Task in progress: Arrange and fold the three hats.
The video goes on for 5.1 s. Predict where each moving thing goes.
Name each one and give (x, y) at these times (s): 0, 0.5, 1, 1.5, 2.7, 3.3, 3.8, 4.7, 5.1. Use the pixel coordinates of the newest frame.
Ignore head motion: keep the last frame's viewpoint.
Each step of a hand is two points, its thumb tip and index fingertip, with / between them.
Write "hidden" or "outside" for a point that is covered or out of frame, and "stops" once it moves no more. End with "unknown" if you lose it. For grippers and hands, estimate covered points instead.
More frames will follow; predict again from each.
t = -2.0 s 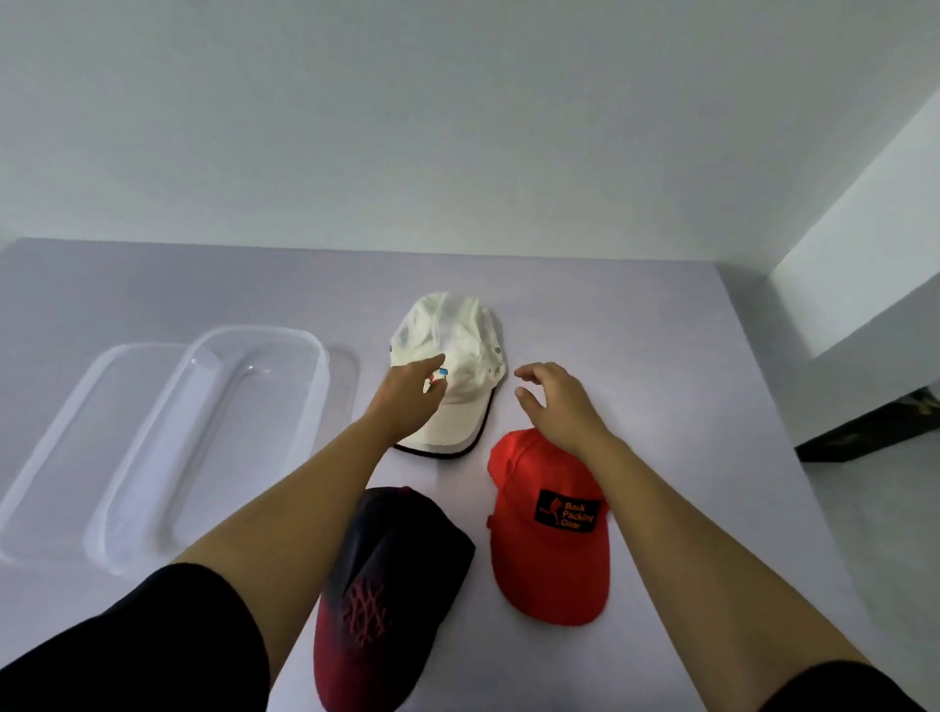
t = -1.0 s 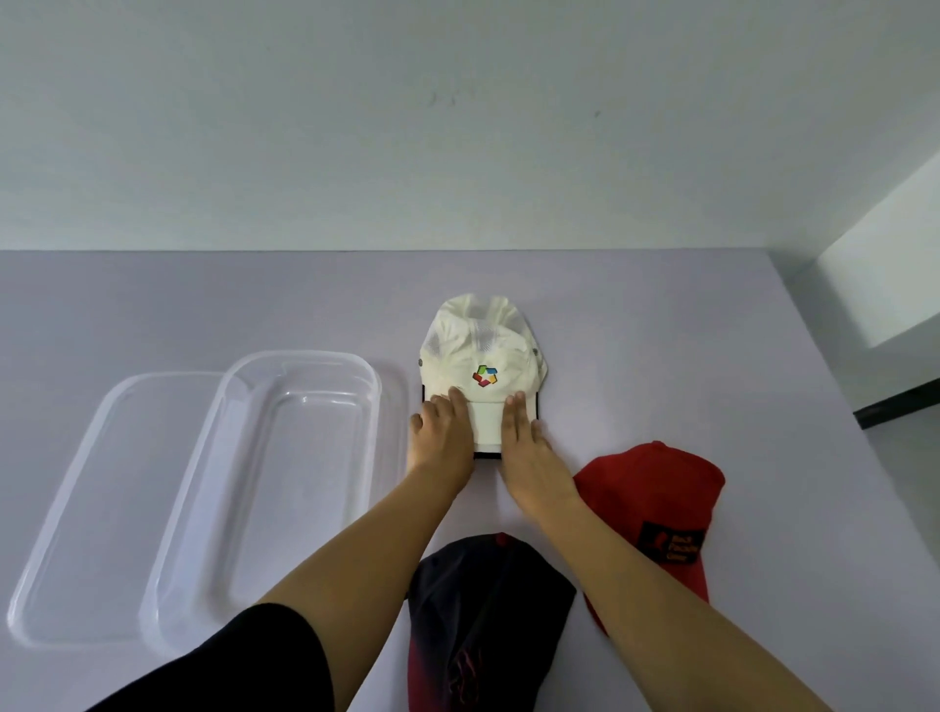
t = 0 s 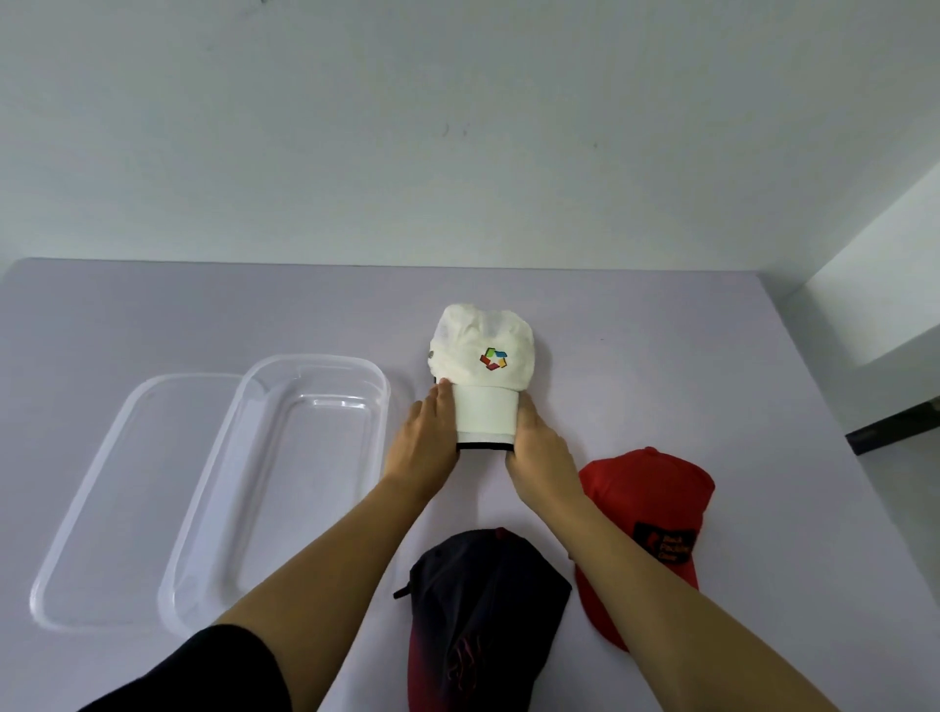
white cap with colorful star logo: (485, 368) (479, 359) (474, 371) (473, 374) (469, 376) (481, 390) (488, 419) (483, 424) (480, 432)
left hand: (444, 424)/(438, 374) (456, 420)/(452, 371) (448, 439)/(427, 384) (449, 438)/(428, 390) (430, 451)/(422, 400) (450, 455)/(444, 400) (447, 493)/(456, 425) (490, 387)/(472, 378) (498, 382)/(478, 363)
right hand: (509, 439)/(518, 385) (502, 423)/(504, 375) (507, 442)/(515, 385) (497, 448)/(514, 381) (503, 435)/(516, 377) (510, 464)/(521, 388) (517, 494)/(506, 428) (509, 407)/(540, 355) (510, 380)/(524, 393)

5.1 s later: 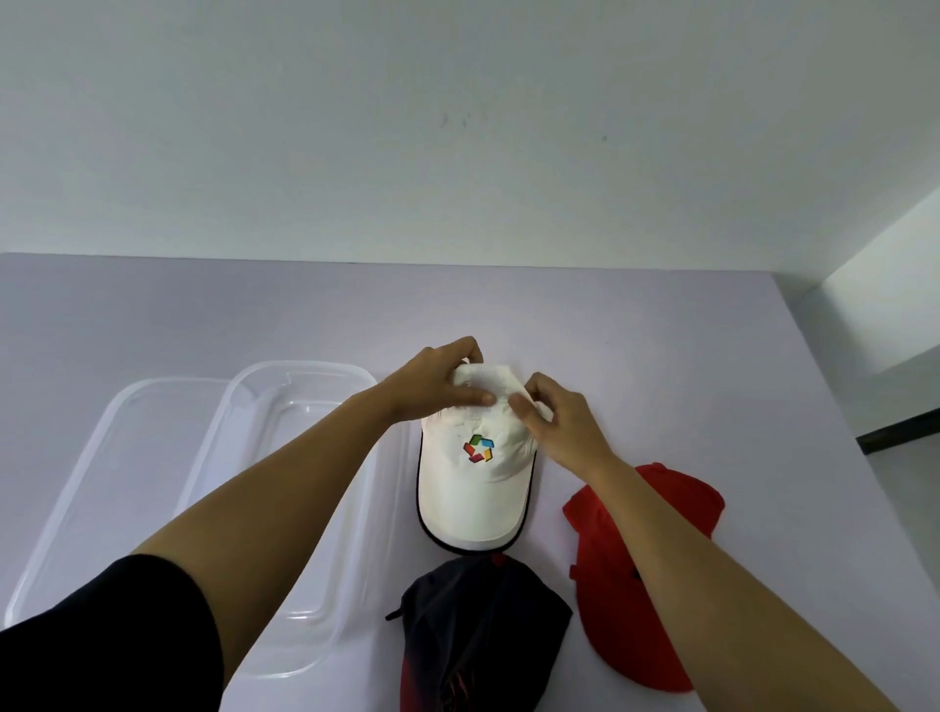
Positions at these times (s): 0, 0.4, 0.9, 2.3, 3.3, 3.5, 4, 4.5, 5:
white cap with colorful star logo: (477, 452) (473, 448) (480, 445) (466, 424) stops
navy cap with maroon brim: (479, 643) (479, 643) (479, 643) (476, 648) (478, 600) (477, 602) (472, 607) (471, 615) (480, 592)
left hand: (497, 397)/(475, 376) (472, 380)/(451, 376) (454, 373)/(448, 391) (439, 578)/(436, 588) (470, 539)/(464, 538) (472, 531)/(468, 527) (477, 536)/(473, 527) (462, 568)/(456, 557) (433, 533)/(418, 562)
right hand: (510, 395)/(525, 409) (498, 396)/(521, 420) (500, 395)/(524, 394) (506, 630)/(514, 591) (543, 536)/(535, 565) (541, 528)/(533, 564) (508, 520)/(490, 546) (518, 621)/(485, 578) (561, 570)/(529, 583)

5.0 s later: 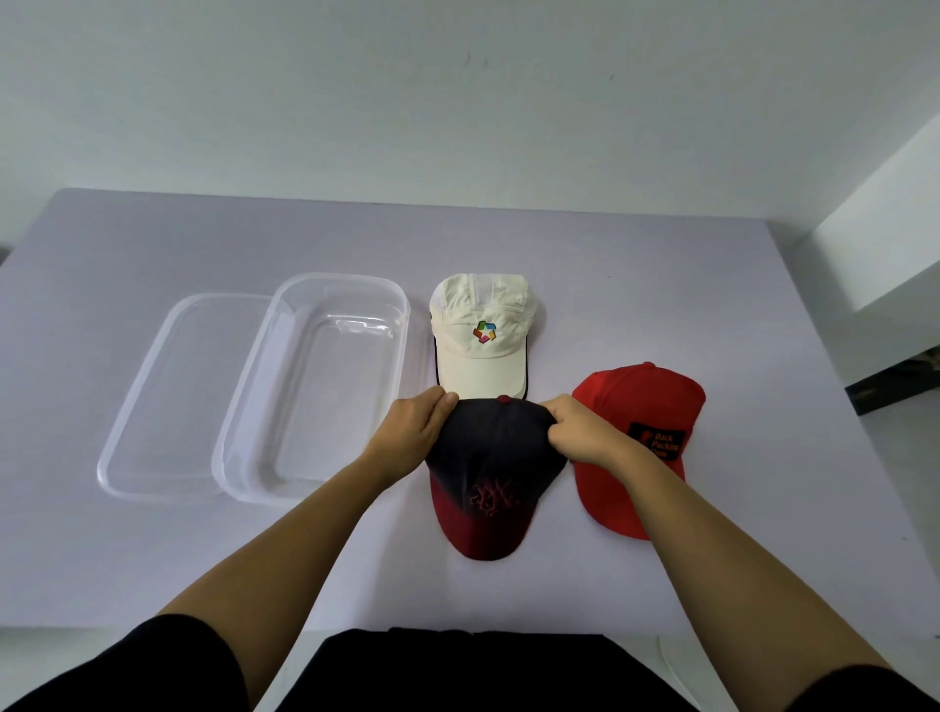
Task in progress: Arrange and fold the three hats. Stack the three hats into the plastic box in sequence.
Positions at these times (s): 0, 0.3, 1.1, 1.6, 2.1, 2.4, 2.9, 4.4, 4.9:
navy cap with maroon brim: (491, 474) (505, 488) (490, 442) (363, 383) (286, 385) (292, 397) (298, 408) (320, 400) (320, 400)
left hand: (456, 392)/(442, 421) (460, 392)/(443, 428) (420, 341)/(421, 366) (291, 282)/(296, 305) (238, 308)/(229, 326) (237, 333)/(245, 343) (270, 348)/(265, 358) (479, 312)/(498, 292) (629, 394)/(600, 369)
right hand: (561, 435)/(534, 446) (560, 428)/(530, 435) (551, 380)/(533, 385) (427, 317)/(418, 322) (354, 329)/(348, 336) (353, 336)/(346, 344) (351, 345)/(350, 350) (529, 378)/(558, 340) (625, 477)/(707, 425)

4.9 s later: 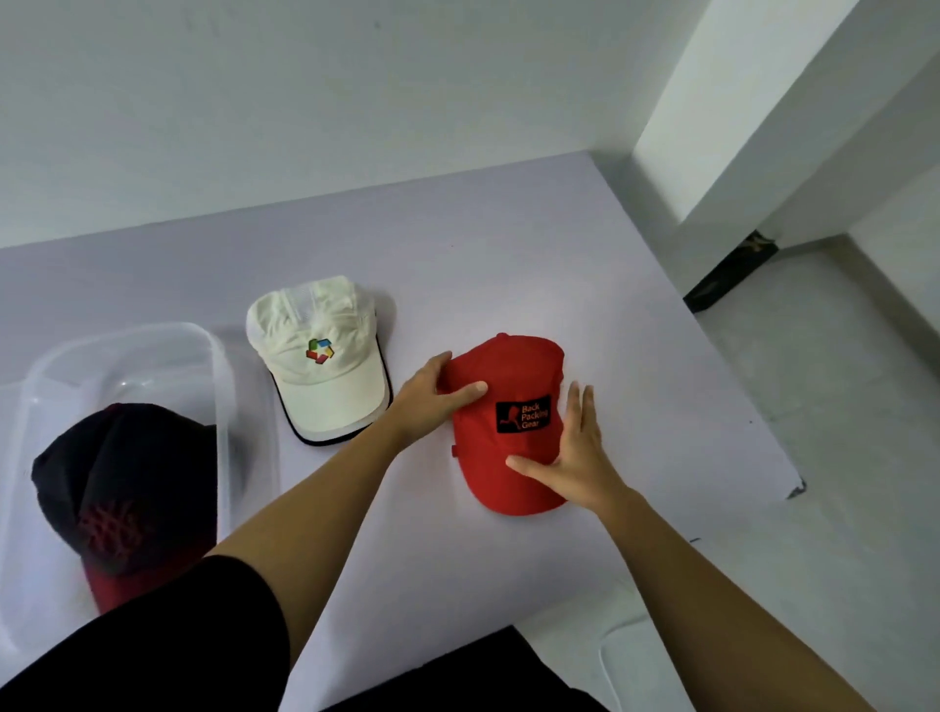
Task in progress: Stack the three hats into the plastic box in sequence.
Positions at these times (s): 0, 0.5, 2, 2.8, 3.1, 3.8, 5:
navy cap with maroon brim: (125, 504) (125, 504) (125, 504) (125, 504) (112, 522) (89, 529) (122, 519)
red cap with black patch: (508, 420) (489, 446) (448, 466) outside outside (62, 371) (132, 398)
left hand: (483, 380)/(455, 355) (455, 392)/(458, 404) (375, 420)/(394, 417) outside outside outside (58, 411)/(90, 407)
right hand: (503, 463)/(569, 382) (533, 388)/(525, 373) (457, 380)/(433, 378) (178, 403)/(180, 379) (100, 524)/(150, 403) (96, 545)/(102, 423) (125, 436)/(166, 386)

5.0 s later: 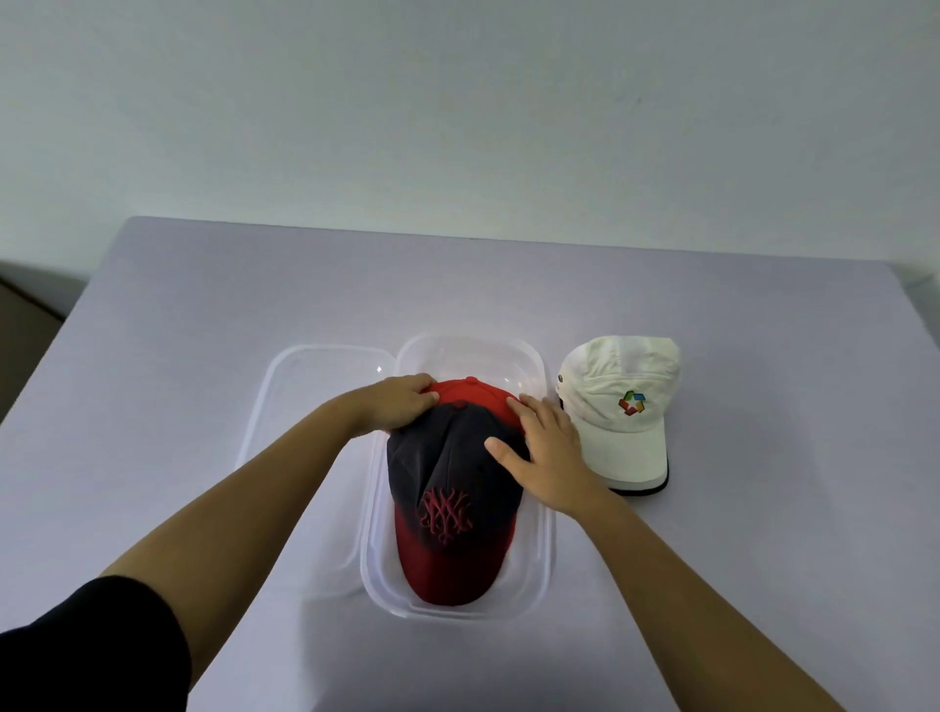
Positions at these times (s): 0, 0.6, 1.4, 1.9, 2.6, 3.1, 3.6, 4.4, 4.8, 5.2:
white cap with colorful star logo: (621, 407) (621, 407) (626, 413) (645, 418) (686, 411) (686, 414) (687, 435) (710, 455) (659, 419) (555, 346)
red cap with black patch: (473, 395) (476, 394) (441, 402) stops
left hand: (438, 392)/(442, 392) (441, 383)/(421, 366) (645, 390)/(628, 338) (659, 365)/(633, 385) (739, 330)/(724, 356) (761, 353)/(728, 335) (741, 368)/(718, 374) (729, 362)/(708, 389) (631, 324)/(626, 354) (496, 349)/(509, 349)
right hand: (493, 434)/(510, 395) (509, 431)/(527, 390) (608, 473)/(669, 441) (666, 424)/(695, 407) (756, 370)/(679, 385) (760, 370)/(708, 399) (759, 376)/(707, 389) (752, 395)/(719, 415) (709, 369)/(663, 385) (625, 312)/(580, 335)

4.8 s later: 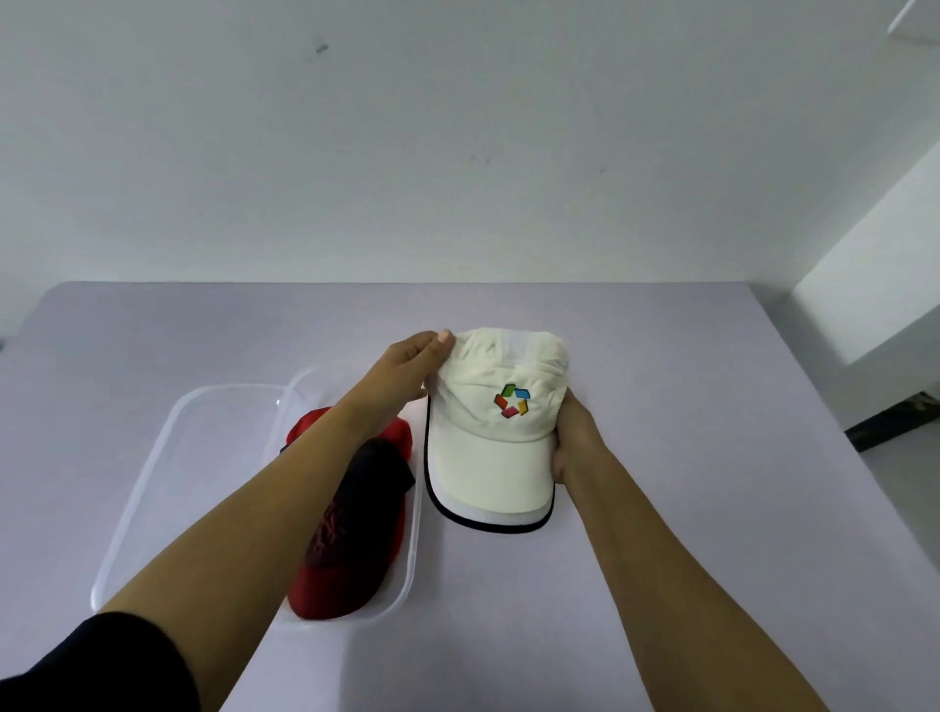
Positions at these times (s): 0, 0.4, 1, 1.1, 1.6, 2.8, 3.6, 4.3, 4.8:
white cap with colorful star logo: (498, 420) (406, 363) (317, 301) (322, 312) (342, 330) (367, 385) (372, 386) (363, 386) (361, 388)
navy cap with maroon brim: (352, 526) (352, 526) (352, 526) (352, 526) (339, 523) (328, 523) (321, 522) (321, 518) (328, 515)
red cap with black patch: (311, 424) (311, 424) (311, 424) (311, 424) (313, 411) (303, 417) (296, 416) (300, 411) (317, 405)
left hand: (445, 335)/(456, 363) (341, 366)/(362, 368) (261, 335)/(285, 310) (265, 338)/(290, 312) (291, 319)/(305, 312) (313, 388)/(339, 375) (331, 410)/(343, 385) (324, 385)/(343, 380) (337, 379)/(344, 384)
right hand: (538, 373)/(506, 391) (462, 330)/(436, 354) (367, 386)/(371, 399) (342, 410)/(367, 416) (318, 483)/(348, 408) (311, 501)/(335, 414) (311, 500)/(334, 411) (314, 490)/(339, 405) (371, 408)/(381, 376)

